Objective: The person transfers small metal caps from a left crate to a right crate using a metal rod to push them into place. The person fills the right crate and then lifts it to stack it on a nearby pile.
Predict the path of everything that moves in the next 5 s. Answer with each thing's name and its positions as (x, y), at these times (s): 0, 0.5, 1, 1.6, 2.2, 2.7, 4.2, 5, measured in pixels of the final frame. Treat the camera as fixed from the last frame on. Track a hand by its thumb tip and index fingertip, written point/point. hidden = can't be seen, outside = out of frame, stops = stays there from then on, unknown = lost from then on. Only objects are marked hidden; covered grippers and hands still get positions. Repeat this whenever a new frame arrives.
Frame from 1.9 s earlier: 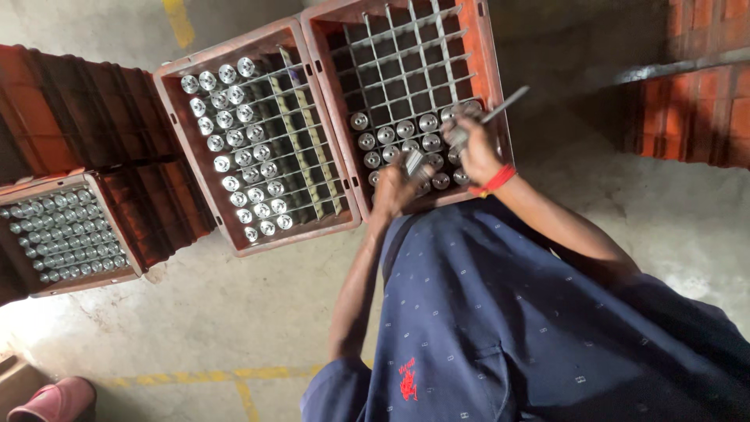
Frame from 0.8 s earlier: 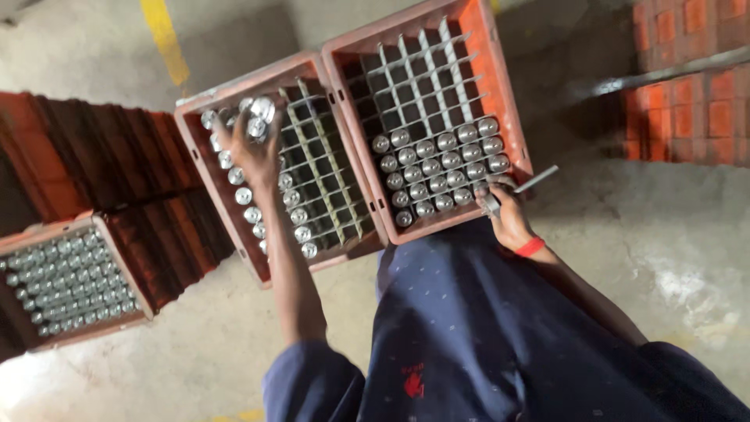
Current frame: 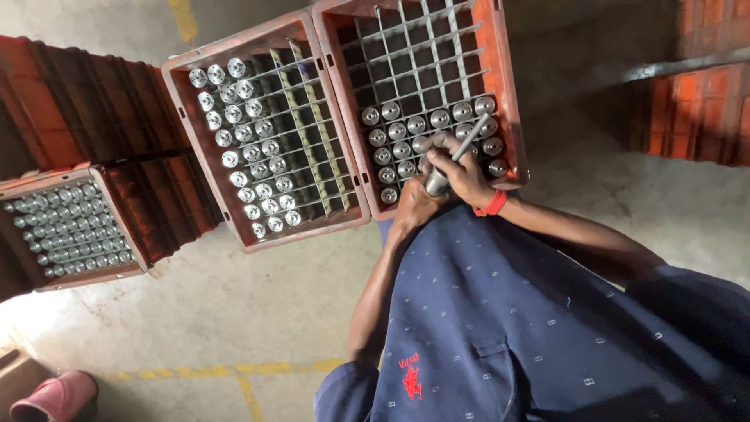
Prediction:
metal rod tool with cylindrical head: (464, 145) (524, 122) (500, 149) (458, 155) (493, 139) (563, 112) (486, 152) (554, 131)
shiny metal cap: (436, 183) (414, 106) stops
shiny metal cap: (287, 202) (287, 202) (291, 202) (327, 177) (456, 182) (439, 100) stops
shiny metal cap: (293, 218) (293, 218) (293, 218) (293, 218) (293, 218) (293, 218) (447, 185) (462, 91)
left hand: (448, 195)/(442, 182) (405, 127)/(415, 95) (298, 202)/(275, 199) (351, 177)/(351, 185) (475, 196)/(467, 177) (431, 120)/(448, 90) (461, 196)/(448, 185) (414, 154)/(414, 135)
right hand: (431, 154)/(427, 150) (494, 115)/(494, 108) (471, 146)/(471, 140) (430, 162)/(429, 157) (459, 149)/(456, 145) (533, 103)/(533, 96) (451, 154)/(449, 150) (522, 127)/(524, 119)

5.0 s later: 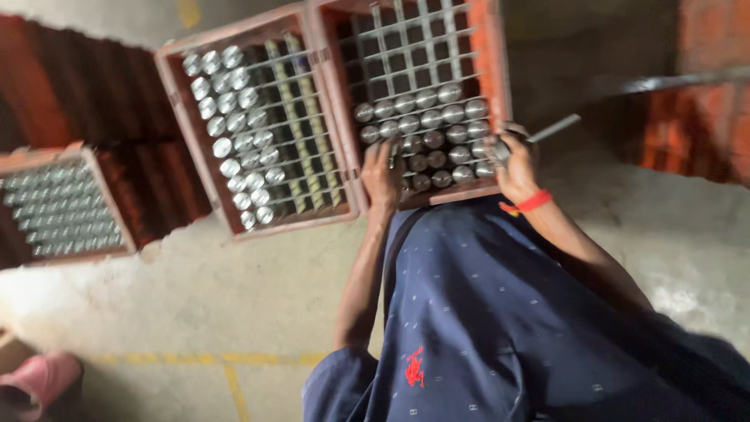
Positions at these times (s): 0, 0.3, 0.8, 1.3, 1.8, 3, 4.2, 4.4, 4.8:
metal rod tool with cylindrical head: (533, 138) (498, 144) (456, 154) (472, 150) (569, 116) (442, 156) (515, 141) (508, 151) (467, 158)
shiny metal cap: (274, 176) (274, 174) (295, 168) (437, 182) (467, 93) (472, 88) stops
shiny metal cap: (268, 156) (268, 156) (268, 156) (268, 156) (268, 156) (334, 168) (359, 98) stops
left hand: (395, 153)/(394, 135) (280, 171)/(259, 166) (316, 166)/(310, 170) (452, 195)/(442, 176) (465, 118)/(474, 79) (355, 166)/(348, 177) (353, 124)/(356, 94) (290, 152)/(278, 126) (262, 142)/(238, 138)
right hand: (503, 132)/(505, 125) (469, 141)/(468, 135) (425, 159)/(424, 153) (438, 152)/(434, 147) (537, 103)/(538, 95) (413, 161)/(410, 153) (483, 135)/(484, 129) (477, 145)/(477, 138) (438, 153)/(437, 148)

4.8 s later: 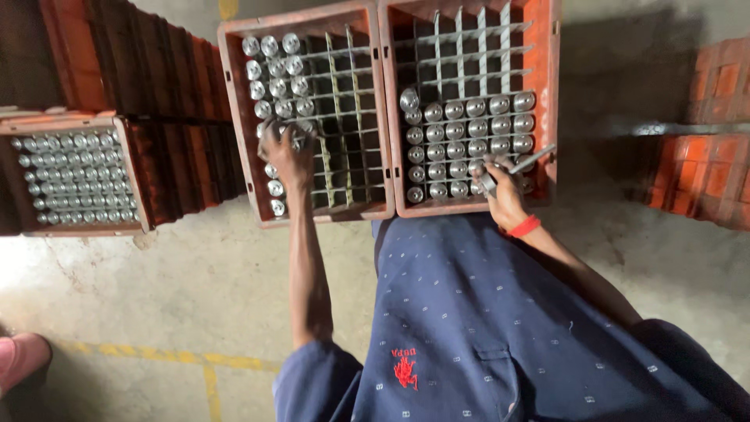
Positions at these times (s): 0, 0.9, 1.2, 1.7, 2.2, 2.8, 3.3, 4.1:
metal rod tool with cylindrical head: (516, 169) (501, 150) (573, 129) (554, 158) (520, 170) (491, 150) (530, 143) (536, 163)
shiny metal cap: (302, 132) (457, 189) (442, 148) (407, 74) stops
shiny metal cap: (305, 107) (305, 107) (305, 107) (305, 107) (301, 110) (429, 188) (457, 175) (406, 54)
left hand: (317, 127)/(294, 121) (470, 199)/(463, 183) (467, 152)/(446, 125) (398, 85)/(398, 64) (319, 105)/(294, 96) (440, 194)/(436, 175) (482, 184)/(464, 165) (405, 60)/(415, 26)
right hand: (487, 161)/(486, 156) (467, 157)/(464, 151) (541, 118)/(542, 112) (524, 146)/(524, 142) (493, 160)/(494, 155) (456, 151)/(456, 144) (502, 134)/(501, 129) (507, 150)/(507, 147)

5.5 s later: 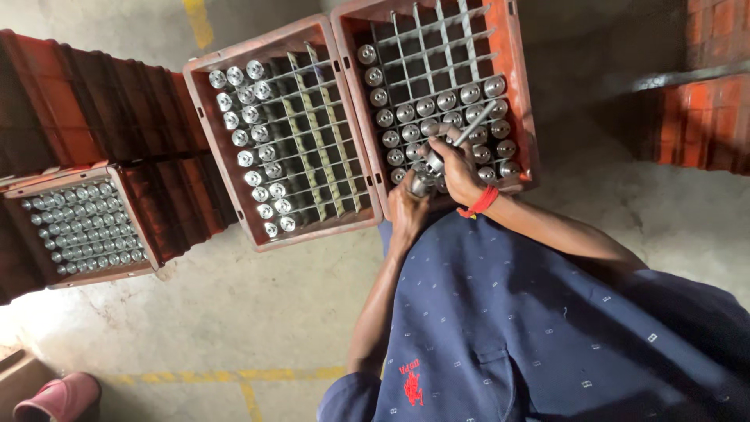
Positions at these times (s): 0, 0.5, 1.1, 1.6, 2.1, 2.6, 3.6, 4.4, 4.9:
metal rod tool with cylindrical head: (464, 137) (511, 115) (525, 146) (504, 166) (470, 148) (469, 142) (511, 158) (479, 172) (467, 151)
shiny metal cap: (421, 184) (431, 161) (360, 29) stops
shiny metal cap: (261, 90) (261, 90) (261, 90) (260, 91) (380, 159) (446, 180) (400, 89) stops
shiny metal cap: (254, 70) (254, 70) (254, 70) (254, 70) (254, 70) (254, 70) (254, 70) (319, 140) (441, 184)
left hand: (425, 194)/(413, 172) (453, 166)/(426, 148) (373, 85)/(376, 63) (262, 81)/(241, 70) (401, 160)/(392, 160) (457, 196)/(448, 178) (262, 105)/(231, 87) (318, 134)/(320, 123) (449, 193)/(440, 169)
right hand: (430, 143)/(430, 136) (479, 113)/(479, 106) (494, 137)/(495, 132) (477, 158)/(476, 153) (438, 150)/(437, 144) (440, 152)/(436, 145) (481, 148)/(479, 142) (452, 169)/(456, 161) (436, 155)/(432, 150)

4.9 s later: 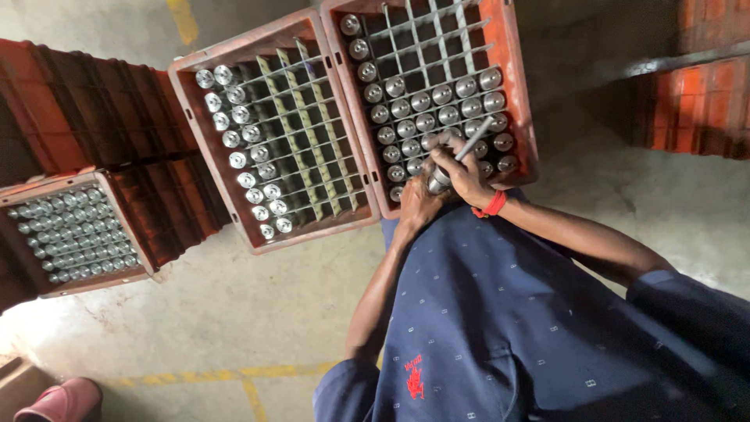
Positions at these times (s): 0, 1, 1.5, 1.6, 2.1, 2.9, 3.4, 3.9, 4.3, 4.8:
metal rod tool with cylindrical head: (466, 148) (527, 143) (492, 149) (493, 148) (475, 135) (572, 105) (540, 134) (494, 140) (468, 144) (491, 144)
shiny metal cap: (439, 181) (395, 63) stops
shiny metal cap: (284, 224) (284, 224) (275, 233) (261, 237) (439, 184) (411, 95) (388, 41) stops
shiny metal cap: (260, 213) (260, 213) (260, 213) (260, 213) (260, 213) (260, 213) (260, 213) (262, 213) (313, 186) (457, 179)
left hand: (448, 190)/(438, 167) (336, 192)/(320, 171) (283, 239)/(260, 238) (255, 246)/(238, 234) (453, 194)/(443, 177) (422, 91)/(407, 62) (366, 142)/(357, 118) (266, 215)/(249, 210) (326, 176)/(327, 174) (474, 194)/(468, 177)
right hand: (434, 153)/(430, 148) (493, 136)/(491, 132) (462, 151)/(461, 147) (462, 152)/(461, 148) (439, 141)/(439, 134) (538, 92)/(537, 84) (504, 126)/(499, 124) (463, 140)/(462, 136) (442, 155)/(439, 148) (457, 151)/(453, 147)

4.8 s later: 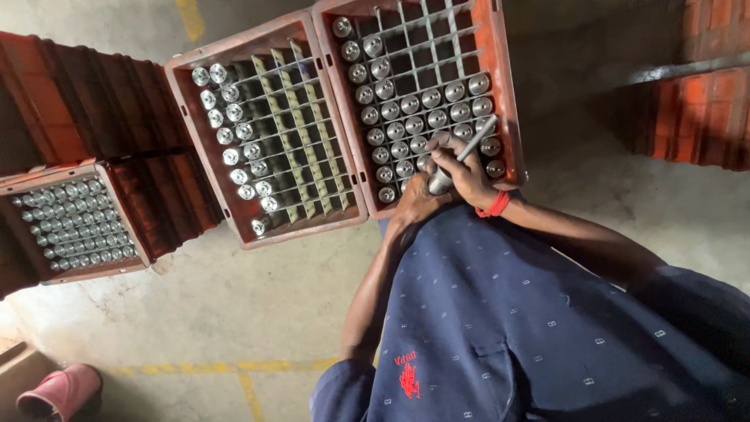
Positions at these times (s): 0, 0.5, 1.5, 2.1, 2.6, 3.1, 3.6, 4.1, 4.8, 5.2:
metal rod tool with cylindrical head: (468, 149) (543, 123) (481, 155) (462, 139) (545, 110) (532, 139) (482, 147) (448, 142) (546, 108) (531, 133)
shiny metal cap: (439, 182) (369, 28) hidden (370, 21) stops
shiny metal cap: (259, 226) (259, 226) (247, 233) (424, 176) (422, 135) (409, 81) stops
shiny metal cap: (270, 204) (270, 204) (270, 204) (270, 204) (270, 204) (270, 204) (265, 209) (385, 184) (436, 126) (405, 62)
left hand: (453, 197)/(448, 181) (384, 56)/(366, 11) (247, 243)/(227, 240) (427, 191)/(416, 169) (448, 136)/(422, 117) (368, 149)/(357, 129) (274, 213)/(251, 210) (400, 187)/(389, 175) (452, 132)/(430, 113) (395, 87)/(393, 70)
right hand: (435, 155)/(430, 151) (512, 111)/(513, 103) (451, 157)/(450, 153) (430, 144)/(430, 136) (509, 105)/(510, 96) (499, 129)/(491, 128) (452, 145)/(451, 141) (416, 148)/(416, 143) (509, 101)/(509, 93) (499, 125)/(498, 122)

